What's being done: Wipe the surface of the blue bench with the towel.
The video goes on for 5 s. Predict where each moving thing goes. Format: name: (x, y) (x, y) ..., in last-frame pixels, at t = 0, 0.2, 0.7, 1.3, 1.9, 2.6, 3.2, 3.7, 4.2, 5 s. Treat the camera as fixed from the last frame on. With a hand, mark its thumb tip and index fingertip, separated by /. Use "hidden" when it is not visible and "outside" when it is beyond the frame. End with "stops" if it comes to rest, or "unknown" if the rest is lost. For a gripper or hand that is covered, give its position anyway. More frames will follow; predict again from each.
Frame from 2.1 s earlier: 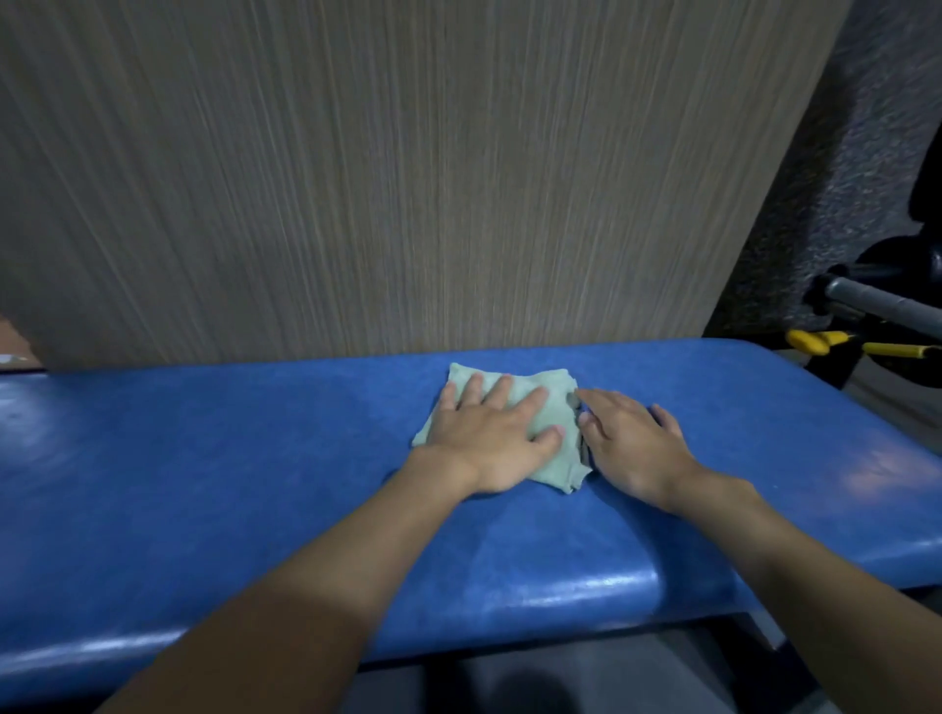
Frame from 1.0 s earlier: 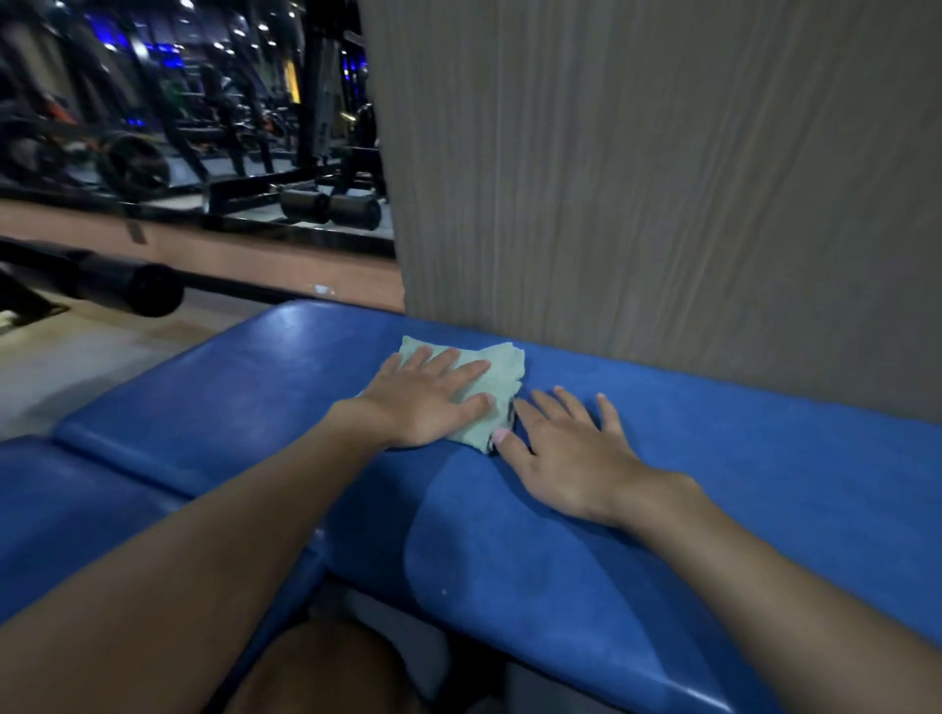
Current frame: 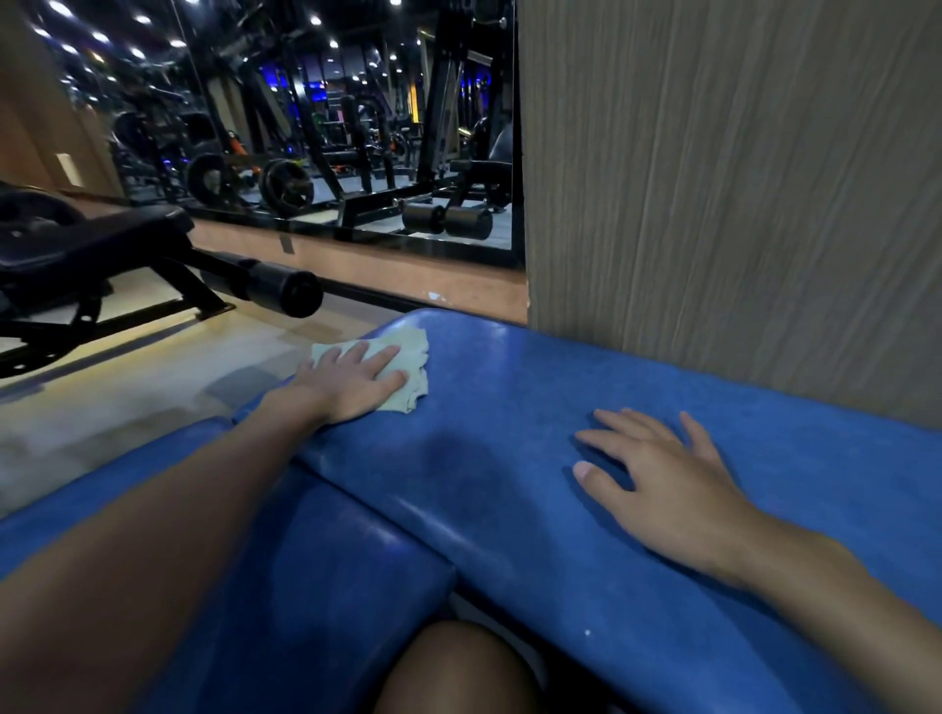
light green towel: (371, 369) (379, 385) (483, 443) (701, 539) (760, 547) outside hidden hidden hidden outside
left hand: (402, 371)/(393, 343) (415, 389)/(409, 357) (529, 452)/(521, 405) (793, 576)/(771, 493) (632, 508)/(624, 470) outside outside unknown
right hand: (575, 456)/(570, 423) (659, 507)/(647, 451) (780, 574)/(748, 496) outside (674, 540)/(661, 491) outside unknown

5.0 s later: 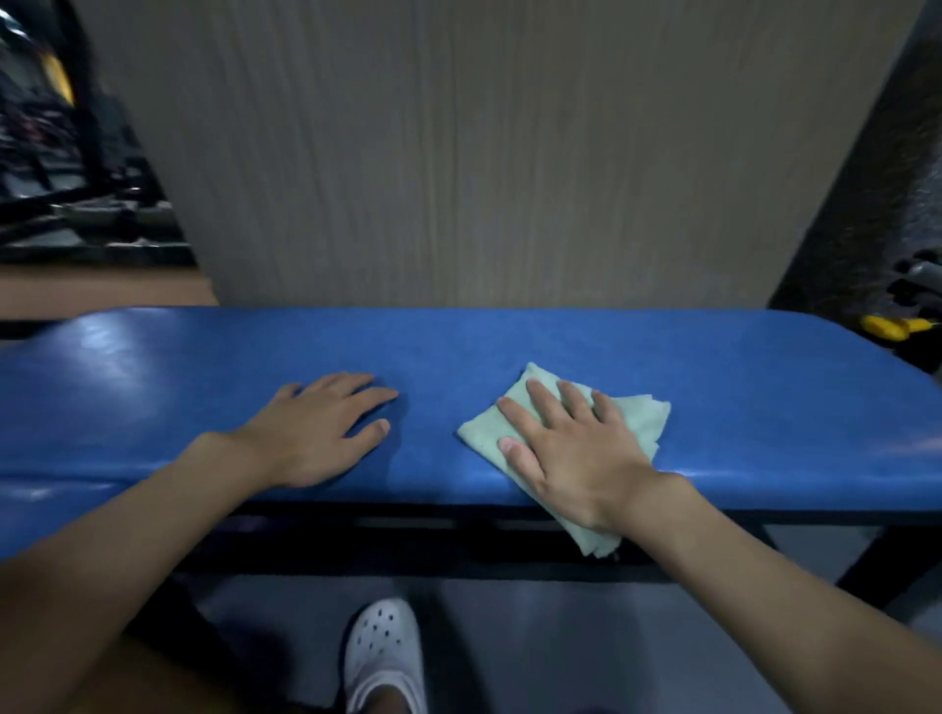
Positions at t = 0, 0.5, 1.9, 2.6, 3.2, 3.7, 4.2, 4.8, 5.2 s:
light green towel: (571, 448) (293, 439) (55, 430) (238, 455) (291, 451) (386, 454) (462, 461) (638, 467) (689, 470)
left hand: (385, 420)/(396, 386) (99, 432)/(135, 402) outside (120, 455)/(138, 410) (191, 465)/(208, 405) (261, 495)/(281, 407) (334, 493)/(358, 406) (469, 497)/(487, 407) (537, 501)/(541, 406)
right hand: (509, 441)/(499, 394) (214, 452)/(222, 404) outside (170, 491)/(153, 416) (250, 520)/(242, 426) (338, 518)/(342, 427) (412, 514)/(417, 426) (585, 510)/(593, 428) (619, 476)/(637, 427)

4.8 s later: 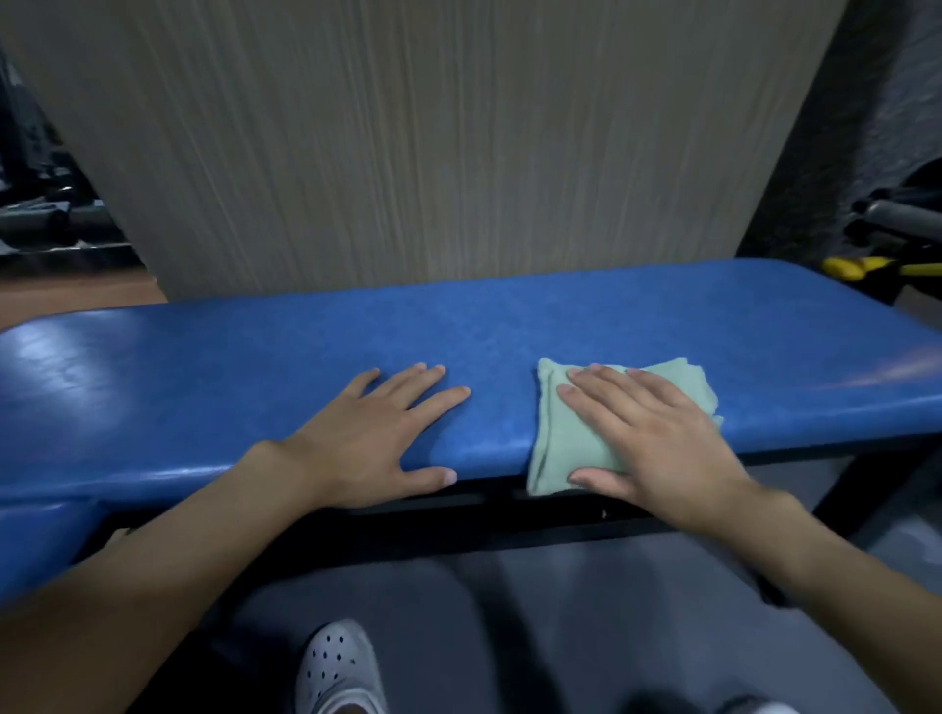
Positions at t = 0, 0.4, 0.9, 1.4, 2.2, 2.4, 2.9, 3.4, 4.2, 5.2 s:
light green towel: (621, 424) (671, 421) (828, 418) outside (893, 343) (899, 348) (778, 281) (774, 285) (695, 269) (675, 270)
left hand: (453, 473)/(464, 379) (523, 469)/(519, 373) (685, 445)/(681, 366) (765, 375)/(730, 356) (792, 311)/(775, 299) (764, 289)/(750, 275) (706, 281)/(698, 265) (674, 279)/(648, 270) (641, 289)/(609, 274) (618, 301)/(568, 277)
right hand: (572, 473)/(573, 390) (603, 435)/(617, 385) (788, 396)/(793, 370) (941, 356)/outside (869, 296)/(889, 301) (863, 299)/(885, 293) (754, 252)/(764, 247) (733, 270)/(731, 262) (663, 272)/(657, 261) (652, 272)/(644, 259)

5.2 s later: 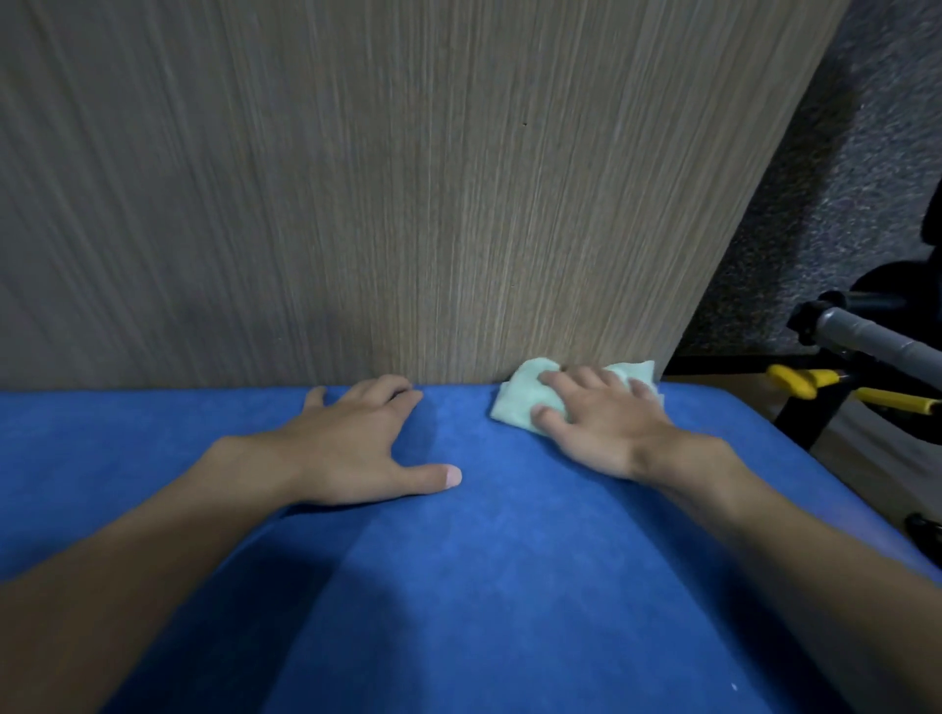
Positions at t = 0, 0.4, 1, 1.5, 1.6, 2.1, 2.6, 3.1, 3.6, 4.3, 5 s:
light green towel: (574, 400) (525, 418) (434, 417) (429, 415) (393, 416) (368, 417) (291, 416) (198, 415) (144, 418) outside outside
left hand: (458, 475)/(420, 394) (511, 381)/(510, 343) (499, 429)/(483, 383) (492, 428)/(465, 390) (453, 426)/(432, 385) (429, 424)/(417, 383) (352, 420)/(345, 389) (257, 418)/(258, 380) (202, 418)/(216, 375) outside/(39, 373) outside
right hand: (538, 404)/(537, 373) (561, 381)/(547, 367) (601, 407)/(588, 387) (536, 410)/(532, 382) (537, 411)/(531, 384) (461, 417)/(452, 386) (433, 417)/(436, 398) (370, 425)/(384, 393) (255, 419)/(281, 398) (16, 438)/(61, 421) outside

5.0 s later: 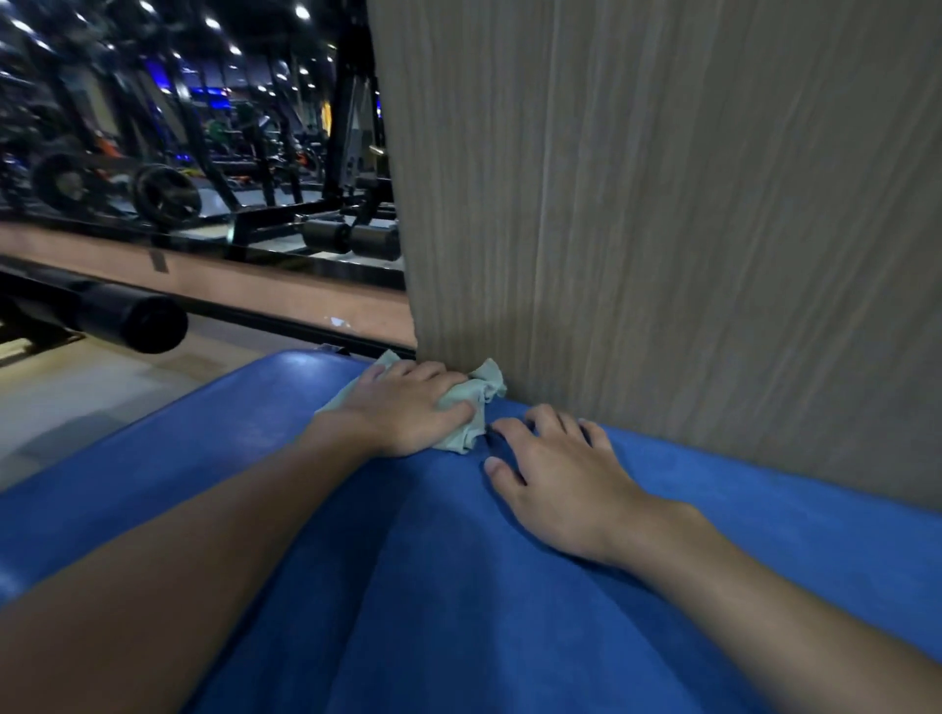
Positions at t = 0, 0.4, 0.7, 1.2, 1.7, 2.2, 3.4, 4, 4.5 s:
light green towel: (419, 402) (339, 371) (298, 369) (196, 406) outside outside outside outside outside
left hand: (472, 399)/(468, 372) (394, 360)/(381, 351) (355, 352)/(340, 343) (242, 396)/(216, 366) (77, 533)/(73, 481) outside unknown
right hand: (485, 452)/(491, 426) (348, 446)/(371, 420) (339, 454)/(362, 406) (246, 492)/(285, 471) (126, 636)/(192, 597) outside/(139, 462) outside outside unknown

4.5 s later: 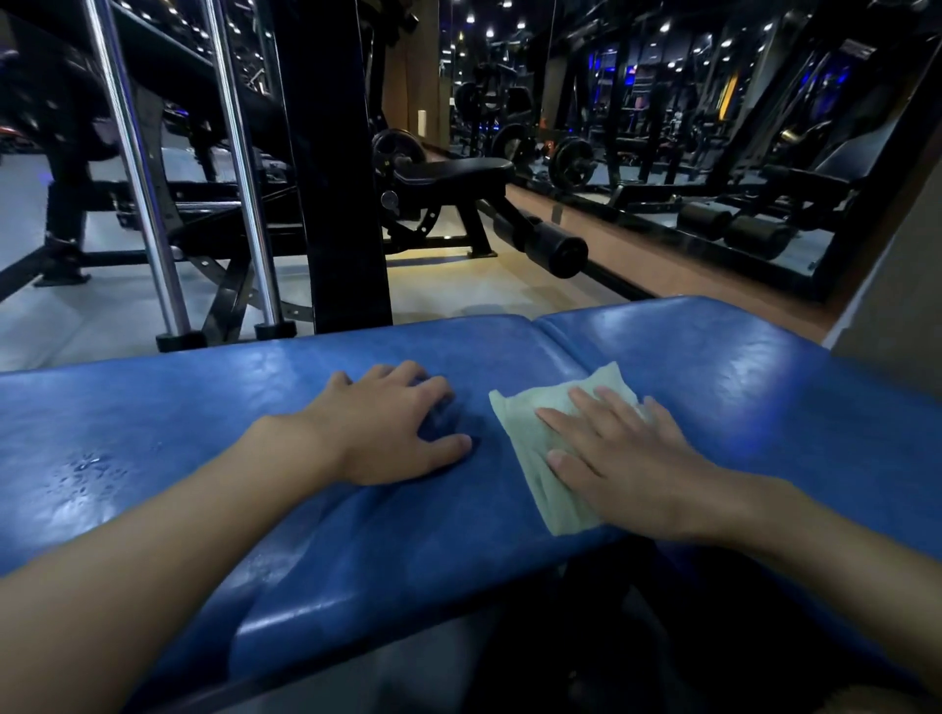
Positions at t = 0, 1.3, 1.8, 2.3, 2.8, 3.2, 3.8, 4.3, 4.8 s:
light green towel: (574, 446) (554, 460) (471, 341) (514, 408) (480, 372) (448, 343) (495, 474) (526, 431) (473, 520)
left hand: (474, 439)/(453, 396) (443, 445)/(432, 396) (423, 450)/(417, 392) (415, 450)/(411, 394) (407, 449)/(400, 398) (404, 448)/(401, 394) (473, 561)/(466, 481) (469, 362)/(464, 404) (512, 482)/(485, 452)
right hand: (551, 446)/(539, 399) (536, 477)/(513, 408) (431, 342)/(430, 318) (463, 416)/(454, 378) (433, 380)/(429, 348) (408, 341)/(407, 317) (491, 430)/(470, 412) (609, 345)/(570, 370) (590, 354)/(574, 399)

